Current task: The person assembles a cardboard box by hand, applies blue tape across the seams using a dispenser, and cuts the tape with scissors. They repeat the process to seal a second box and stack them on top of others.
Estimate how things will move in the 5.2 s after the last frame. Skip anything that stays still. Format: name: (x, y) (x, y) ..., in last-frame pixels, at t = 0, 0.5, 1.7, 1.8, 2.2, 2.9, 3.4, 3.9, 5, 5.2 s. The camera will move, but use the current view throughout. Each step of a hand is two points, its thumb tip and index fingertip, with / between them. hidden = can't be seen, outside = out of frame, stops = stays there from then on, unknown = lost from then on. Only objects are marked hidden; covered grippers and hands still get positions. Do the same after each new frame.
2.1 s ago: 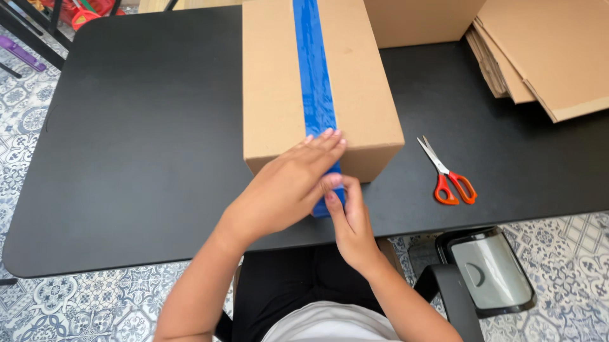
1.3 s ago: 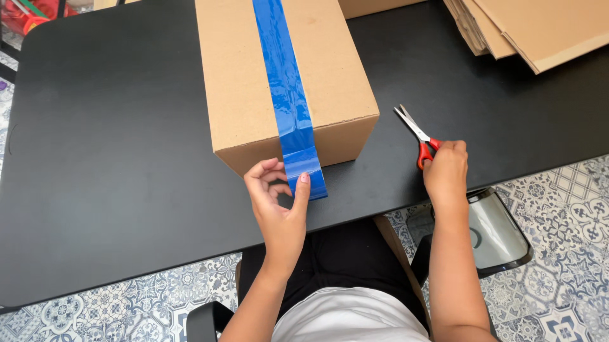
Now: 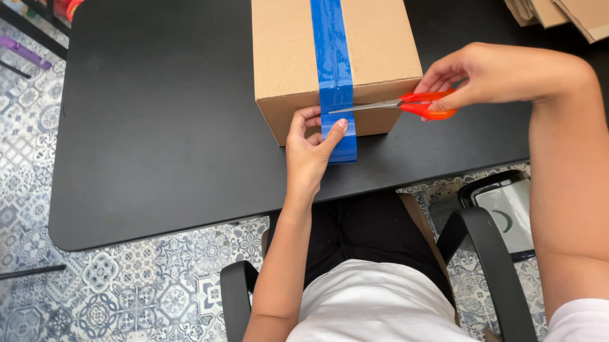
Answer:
cardboard box with blue tape: (333, 59) (333, 59) (333, 59) (333, 59) (333, 59) (333, 59) (333, 59) (333, 59) (325, 22) (329, 20)
roll of blue tape: (339, 141) (338, 139) (410, 162) (424, 153) (439, 127) (453, 130) stops
orange-handled scissors: (400, 104) (397, 102) (502, 140) (516, 138) (521, 118) (514, 115) stops
left hand: (343, 121)/(327, 111) (343, 121)/(328, 111) (442, 148)/(427, 135) (461, 143)/(446, 127) (483, 134)/(490, 117) (466, 131)/(479, 105) (315, 110)/(322, 110) (325, 103)/(326, 113) (318, 85)/(324, 62) (325, 108)/(322, 81)
right hand: (427, 109)/(416, 103) (424, 104)/(412, 102) (525, 156)/(511, 152) (530, 155)/(525, 151) (516, 137)/(539, 132) (483, 92)/(487, 83) (352, 100)/(346, 101) (346, 102)/(347, 109) (344, 85)/(345, 62) (343, 106)/(343, 84)

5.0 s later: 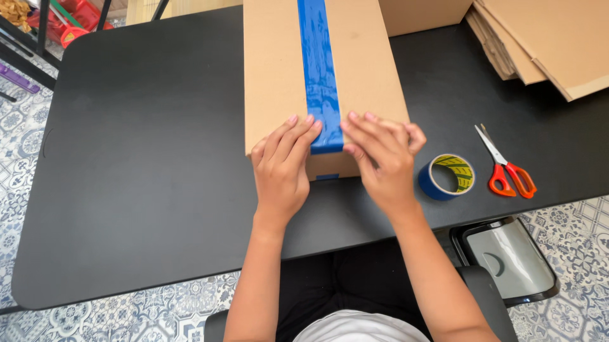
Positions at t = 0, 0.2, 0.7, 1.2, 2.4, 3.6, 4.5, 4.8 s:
cardboard box with blue tape: (322, 84) (326, 82) (305, 106) (294, 106) outside outside outside outside
left hand: (314, 148)/(320, 126) (322, 172)/(318, 144) (233, 159)/(241, 137) (243, 203)/(210, 177) outside outside outside outside
right hand: (341, 148)/(342, 126) (339, 169)/(340, 149) (371, 178)/(374, 151) (385, 99)/(402, 70) unknown

